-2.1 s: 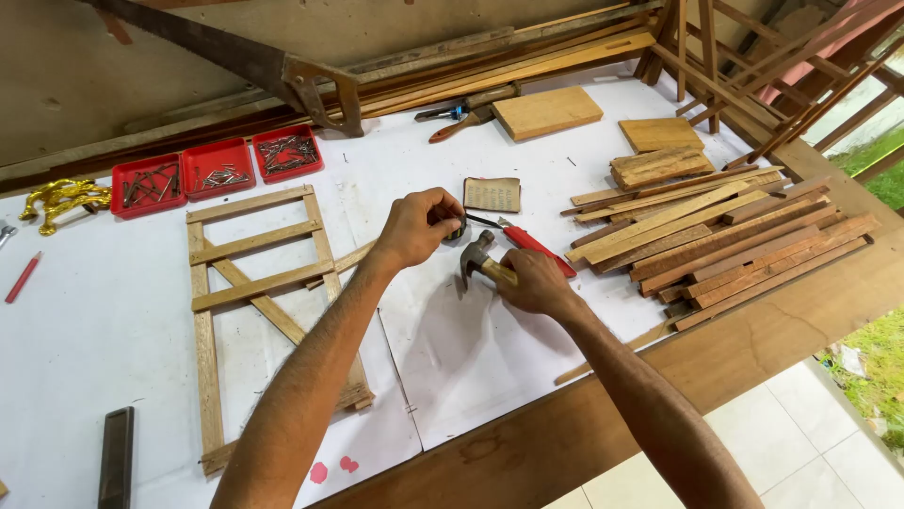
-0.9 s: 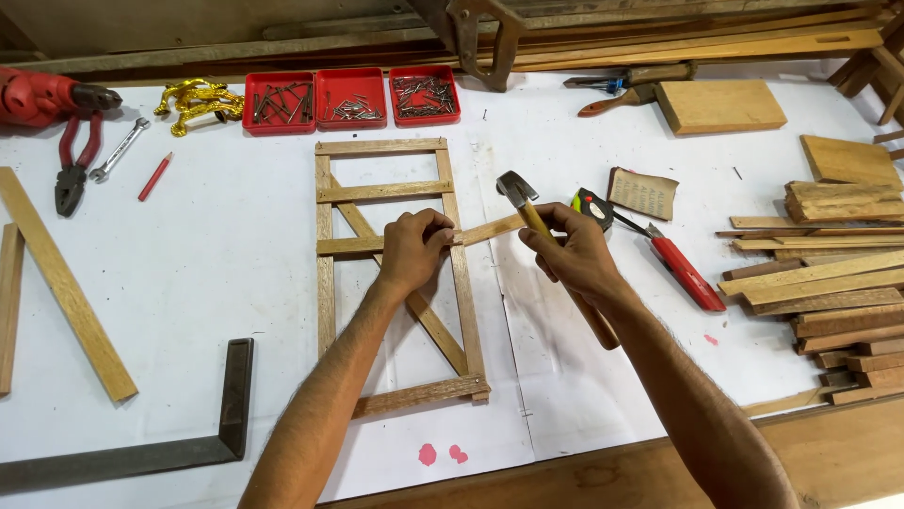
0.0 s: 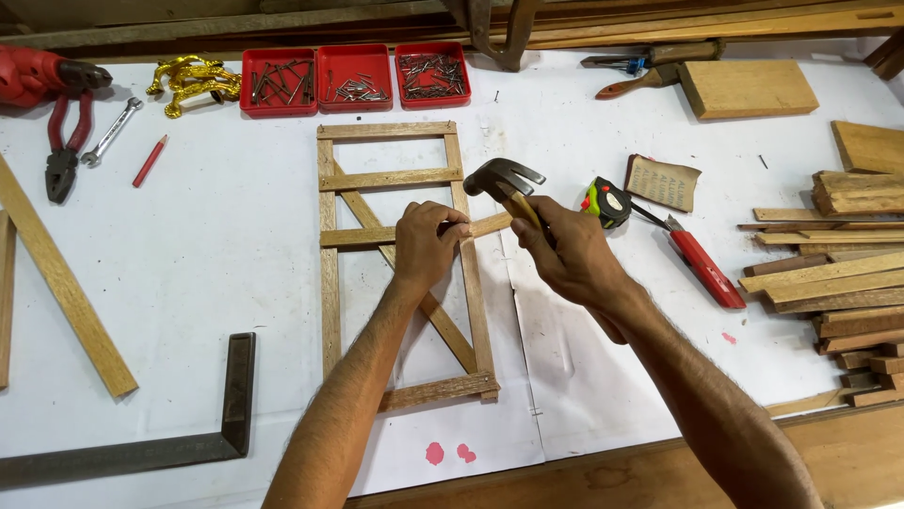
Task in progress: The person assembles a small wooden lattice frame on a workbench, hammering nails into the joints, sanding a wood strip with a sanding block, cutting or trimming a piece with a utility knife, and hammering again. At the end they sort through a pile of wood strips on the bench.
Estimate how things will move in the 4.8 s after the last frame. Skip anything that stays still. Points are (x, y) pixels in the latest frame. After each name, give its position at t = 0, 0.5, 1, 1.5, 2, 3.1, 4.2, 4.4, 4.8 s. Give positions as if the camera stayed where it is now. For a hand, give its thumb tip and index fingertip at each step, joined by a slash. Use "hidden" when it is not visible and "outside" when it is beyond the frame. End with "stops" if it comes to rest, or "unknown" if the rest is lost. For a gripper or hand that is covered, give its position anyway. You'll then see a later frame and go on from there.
claw hammer with wooden handle: (544, 240) (547, 235) (538, 260) (554, 229) (565, 221) (530, 259) (549, 206) stops
short flat wood strip: (487, 226) (487, 226) (487, 226) (487, 226) (487, 226) (487, 226) (479, 225) (485, 224) (511, 241)
left hand: (470, 226)/(463, 224) (469, 226)/(461, 224) (466, 227)/(458, 227) (451, 235)/(443, 214) (453, 236)/(443, 214) (453, 239)/(443, 215) (447, 237)/(443, 219) (445, 236)/(444, 226) (441, 236)/(440, 230)
right hand: (517, 225)/(519, 207) (521, 219)/(521, 205) (508, 236)/(507, 237) (532, 217)/(526, 226) (539, 199)/(537, 213) (500, 231)/(502, 231) (493, 234)/(484, 213) (502, 229)/(494, 216) (526, 252)/(527, 243)

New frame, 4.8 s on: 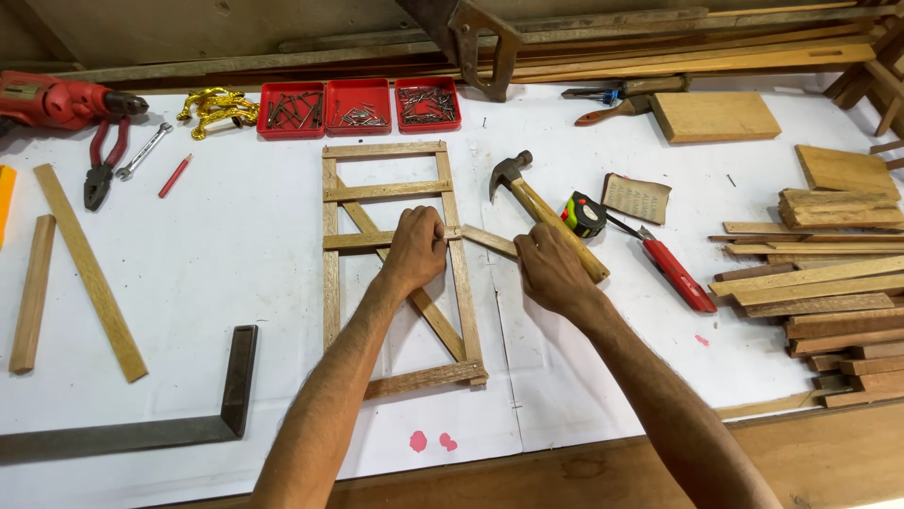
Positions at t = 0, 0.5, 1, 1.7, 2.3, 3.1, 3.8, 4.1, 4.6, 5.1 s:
short flat wood strip: (503, 246) (461, 207) (266, 213) (309, 243) (314, 241) (319, 250) stops
small wooden lattice frame: (398, 262) (398, 262) (398, 262) (383, 251) (384, 256) (389, 253) (387, 262) stops
left hand: (439, 243)/(438, 236) (440, 216)/(420, 194) (278, 204)/(292, 209) (311, 238)/(299, 235) (336, 272)/(302, 249) (321, 247)/(320, 233) (322, 247)/(321, 235) (321, 246)/(320, 236) (434, 230)/(424, 203) (556, 218)/(562, 196)
right hand: (518, 256)/(518, 248) (491, 239)/(486, 215) (309, 226)/(303, 208) (368, 251)/(365, 225) (373, 253)/(369, 232) (377, 247)/(372, 235) (375, 249)/(370, 235) (378, 251)/(374, 236) (521, 238)/(522, 220) (566, 235)/(593, 197)

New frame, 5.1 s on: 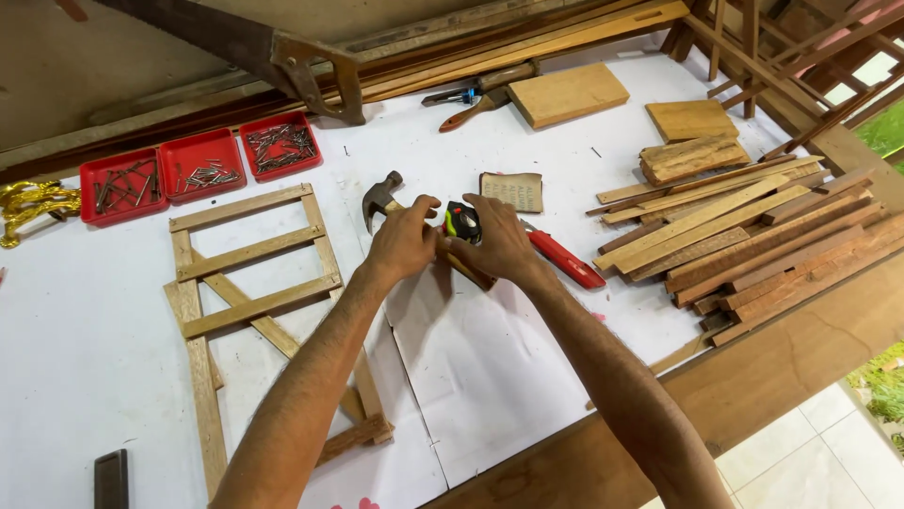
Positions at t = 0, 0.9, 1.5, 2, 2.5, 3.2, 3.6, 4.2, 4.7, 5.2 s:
black and green tape measure: (462, 222) (320, 218) (331, 308) (249, 371) (261, 363) (277, 280) (102, 318) (50, 311) (72, 315) (72, 315)
left hand: (437, 230)/(437, 206) (262, 240)/(262, 228) (159, 294)/(156, 286) (196, 269)/(181, 263) (208, 265)/(192, 260) (215, 303)/(214, 287) outside outside outside (157, 353)/(131, 335)
right hand: (452, 244)/(469, 198) (261, 265)/(244, 204) (259, 311)/(271, 321) (188, 338)/(203, 360) (203, 322)/(206, 360) (193, 320)/(223, 277) (23, 434)/(10, 342) (0, 365)/outside (47, 342)/(24, 279) (185, 343)/(166, 307)

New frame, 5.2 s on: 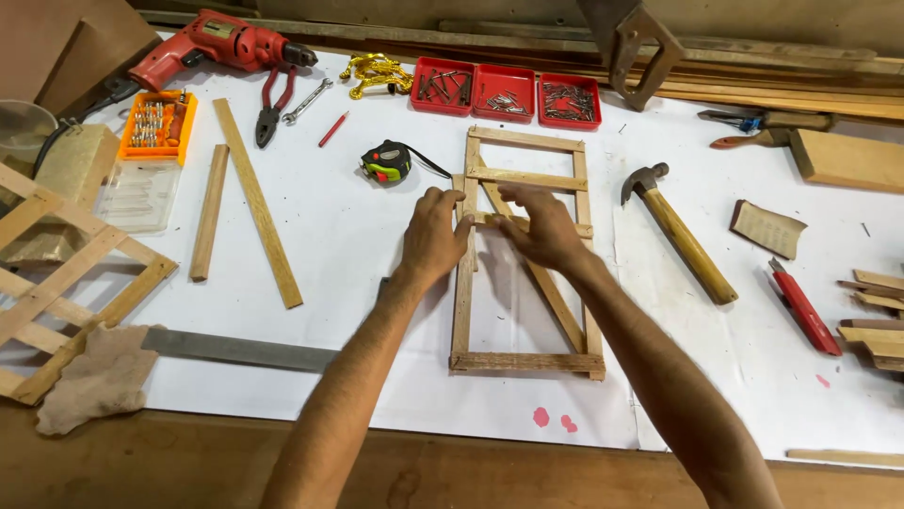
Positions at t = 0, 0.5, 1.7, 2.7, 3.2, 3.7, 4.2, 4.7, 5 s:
folded piece of sandpaper: (767, 229) (767, 229) (767, 229) (782, 250) (782, 249) (772, 188) (663, 201) (601, 264) (577, 280)
left hand: (470, 219)/(461, 197) (469, 228)/(465, 214) (471, 225)/(472, 199) (768, 259)/(758, 225) (783, 246)/(768, 240) (759, 188)/(770, 182) (690, 149)/(660, 176) (603, 297)/(604, 272) (566, 307)/(580, 283)
right hand: (495, 222)/(499, 188) (502, 233)/(496, 218) (545, 255)/(539, 235) (811, 279)/(834, 270) (799, 264)/(797, 260) (801, 210)/(788, 190) (722, 182)/(671, 199) (619, 286)/(603, 269) (603, 312)/(595, 282)

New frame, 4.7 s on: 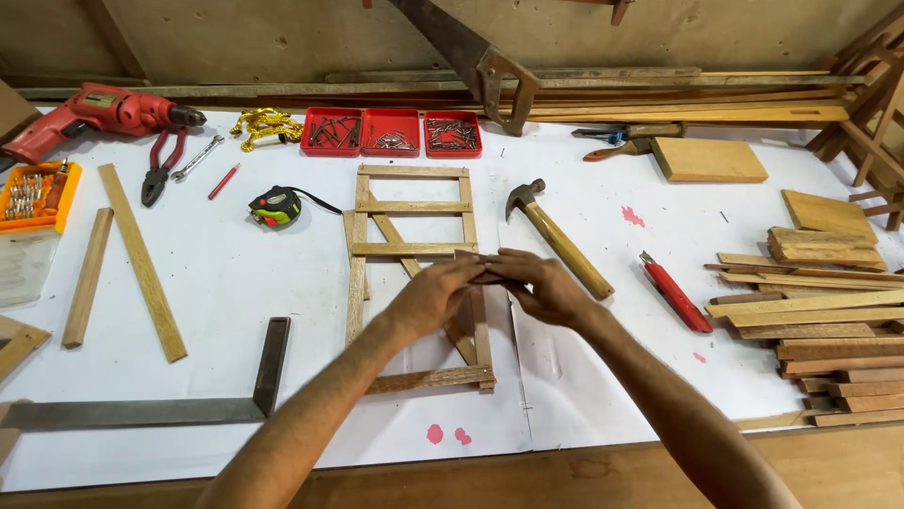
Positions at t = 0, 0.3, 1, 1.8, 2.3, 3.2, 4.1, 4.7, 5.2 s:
folded piece of sandpaper: (483, 267) (471, 284) (476, 304) (474, 299) (476, 288) (462, 240) (468, 241) stops
left hand: (483, 298)/(485, 274) (463, 314)/(473, 288) (459, 328)/(470, 306) (469, 328)/(474, 302) (469, 311)/(474, 288) (441, 258)/(458, 242) (455, 252)/(463, 244) (461, 253)/(464, 242) (464, 257)/(463, 245)
right hand: (499, 285)/(481, 272) (494, 312)/(481, 285) (495, 329)/(480, 303) (496, 324)/(483, 298) (498, 310)/(483, 286) (488, 255)/(474, 234) (502, 250)/(482, 238) stops

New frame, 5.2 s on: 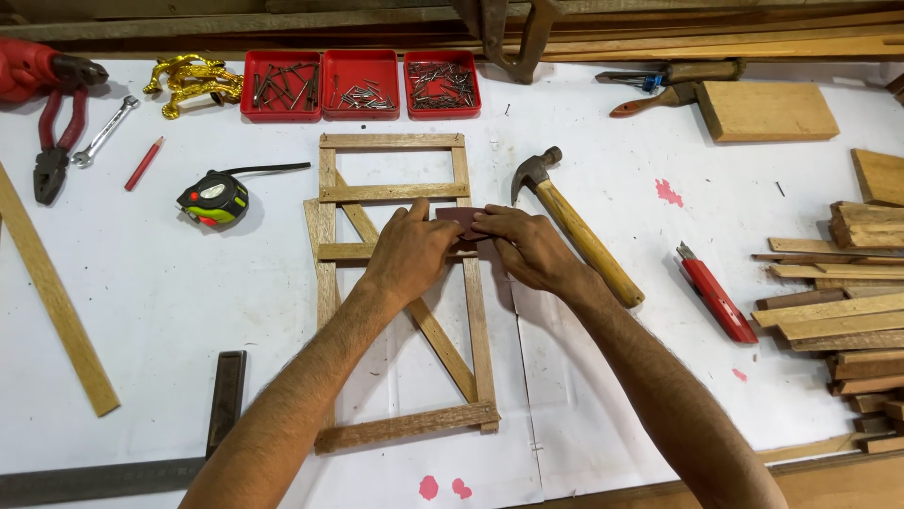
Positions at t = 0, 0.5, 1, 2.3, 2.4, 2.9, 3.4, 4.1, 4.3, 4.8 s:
claw hammer with wooden handle: (575, 228) (575, 228) (575, 228) (571, 244) (581, 247) (543, 287) (535, 281) (542, 293) (544, 284) (541, 292)
folded piece of sandpaper: (462, 226) (485, 207) (625, 264) (660, 258) stops
left hand: (453, 251)/(452, 235) (457, 223)/(462, 205) (631, 255)/(631, 231) (458, 249)/(455, 220) (451, 260)/(449, 229) (452, 260)/(443, 263) stops
right hand: (505, 237)/(477, 225) (514, 217)/(491, 187) (676, 257)/(675, 253) (551, 235)/(558, 237) (558, 229)/(558, 243) (523, 272)/(521, 238) (517, 273)/(516, 248) (517, 283)/(518, 262) (522, 275)/(525, 252) (519, 279)/(516, 254)

